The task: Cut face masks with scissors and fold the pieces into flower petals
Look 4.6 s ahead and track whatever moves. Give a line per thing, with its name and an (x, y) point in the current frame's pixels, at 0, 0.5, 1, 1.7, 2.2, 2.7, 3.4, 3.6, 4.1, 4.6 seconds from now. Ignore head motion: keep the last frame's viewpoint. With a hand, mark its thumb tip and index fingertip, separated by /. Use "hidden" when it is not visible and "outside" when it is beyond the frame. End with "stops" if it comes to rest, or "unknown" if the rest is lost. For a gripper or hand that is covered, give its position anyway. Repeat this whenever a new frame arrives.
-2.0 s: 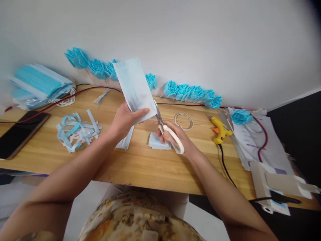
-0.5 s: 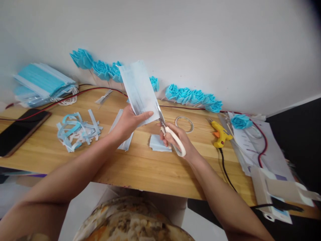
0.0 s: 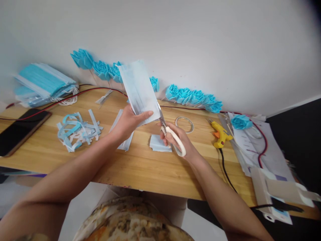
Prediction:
pale blue face mask: (139, 92) (139, 91) (139, 92) (139, 93) (139, 93) (142, 96) (146, 103) stops
left hand: (154, 112)/(150, 105) (154, 112)/(150, 106) (154, 111)/(150, 107) (154, 111)/(150, 107) (153, 108)/(150, 108) (153, 111)/(151, 109) (156, 114)/(155, 114) stops
right hand: (162, 133)/(156, 127) (162, 132)/(156, 126) (162, 132)/(156, 126) (161, 132)/(156, 125) (159, 133)/(156, 124) (160, 134)/(155, 128) (164, 132)/(158, 128) (164, 132)/(159, 127) (164, 131)/(162, 132) (163, 131)/(161, 131)

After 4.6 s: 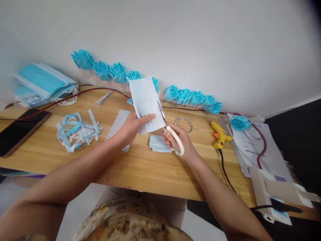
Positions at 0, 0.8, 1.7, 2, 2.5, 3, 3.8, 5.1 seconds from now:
pale blue face mask: (147, 105) (143, 108) (148, 113) (148, 113) (147, 113) (147, 113) (146, 113) (151, 123)
left hand: (156, 114)/(155, 113) (151, 107)/(150, 104) (154, 113)/(154, 113) (155, 114)/(154, 112) (155, 114)/(154, 113) (156, 114)/(153, 112) (151, 107)/(151, 107) (154, 113)/(152, 114)

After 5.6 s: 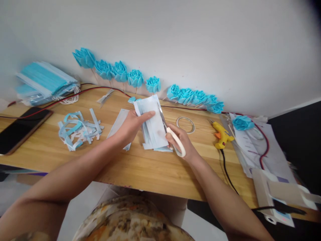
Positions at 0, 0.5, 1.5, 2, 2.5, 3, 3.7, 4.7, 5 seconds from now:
pale blue face mask: (152, 122) (152, 122) (151, 122) (149, 122) (150, 128) (151, 130) stops
left hand: (156, 112)/(153, 114) (156, 112)/(153, 113) (156, 112)/(153, 113) (152, 106)/(150, 110) (157, 113)/(152, 116) (159, 116)/(155, 120) (160, 116)/(155, 120) (159, 116)/(155, 119) (159, 116)/(156, 118)
right hand: (163, 133)/(160, 131) (162, 134)/(161, 134) (161, 133)/(165, 137) (158, 135)/(162, 136) (161, 134)/(160, 133) (163, 133)/(160, 131) (163, 133)/(163, 134) stops

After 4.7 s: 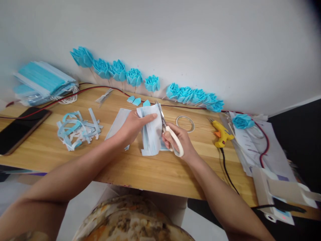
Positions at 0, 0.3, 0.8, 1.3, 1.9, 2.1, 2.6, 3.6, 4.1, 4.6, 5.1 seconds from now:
white-handled scissors: (168, 129) (168, 129) (170, 128) (182, 120) (174, 123) (171, 126) (173, 125) (174, 126) (176, 125) stops
pale blue face mask: (151, 129) (151, 129) (151, 127) (154, 110) (149, 104) (141, 98) (135, 98) (140, 105) stops
left hand: (158, 115)/(154, 118) (158, 115)/(155, 117) (157, 113)/(153, 115) (149, 113)/(150, 106) (160, 119)/(161, 107) (152, 105)/(154, 105) (145, 97)/(145, 97) (151, 105)/(155, 113) (152, 108)/(157, 118) (153, 110)/(159, 121) (153, 111)/(160, 121)
right hand: (161, 131)/(164, 135) (159, 132)/(164, 135) (164, 130)/(161, 130) (174, 120)/(171, 114) (167, 122)/(162, 121) (162, 128)/(160, 122) (164, 127)/(162, 121) (170, 127)/(161, 122) (171, 125)/(163, 121) stops

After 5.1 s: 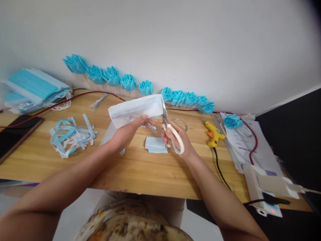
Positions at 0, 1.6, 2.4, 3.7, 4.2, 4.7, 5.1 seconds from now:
white-handled scissors: (169, 127) (167, 129) (168, 130) (163, 135) stops
pale blue face mask: (136, 110) (131, 106) (135, 118) (138, 133) stops
left hand: (147, 115)/(154, 125) (149, 117)/(153, 111) (131, 111)/(139, 101) (151, 125)/(150, 126) (152, 125)/(150, 126) (150, 124)/(149, 125) (149, 120)/(148, 123)
right hand: (164, 128)/(157, 124) (159, 131)/(157, 123) (161, 135)/(156, 125) (156, 141)/(158, 139) (156, 141)/(160, 141) (157, 140)/(157, 139) (156, 140)/(154, 139)

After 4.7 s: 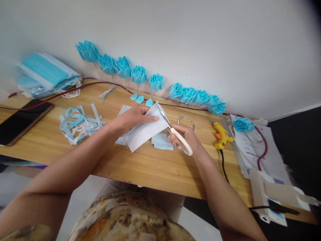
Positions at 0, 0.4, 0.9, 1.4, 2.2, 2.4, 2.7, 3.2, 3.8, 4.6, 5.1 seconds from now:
white-handled scissors: (173, 131) (173, 131) (172, 131) (172, 132) (172, 132) (172, 132) (172, 131) (172, 132) (172, 132) (178, 123) (176, 125)
pale blue face mask: (147, 127) (146, 126) (145, 127) (146, 132) (146, 132) (146, 132) (145, 130) (145, 134) (145, 134) (148, 98) (148, 96)
left hand: (160, 119)/(158, 120) (159, 114)/(157, 118) (159, 114)/(158, 118) (164, 122)/(160, 125) (162, 121)/(159, 125) (162, 121)/(159, 125) (159, 115)/(155, 122) (161, 120)/(157, 127) (161, 119)/(158, 126) (134, 83)/(137, 87) (152, 99)/(156, 97)
right hand: (167, 135)/(165, 135) (165, 136)/(162, 135) (164, 138)/(161, 133) (164, 139)/(162, 134) (164, 138)/(159, 133) (164, 138)/(157, 130) (163, 138)/(161, 134) (164, 138)/(159, 133) (164, 139)/(158, 131) (171, 123)/(166, 117) (172, 124)/(163, 119)

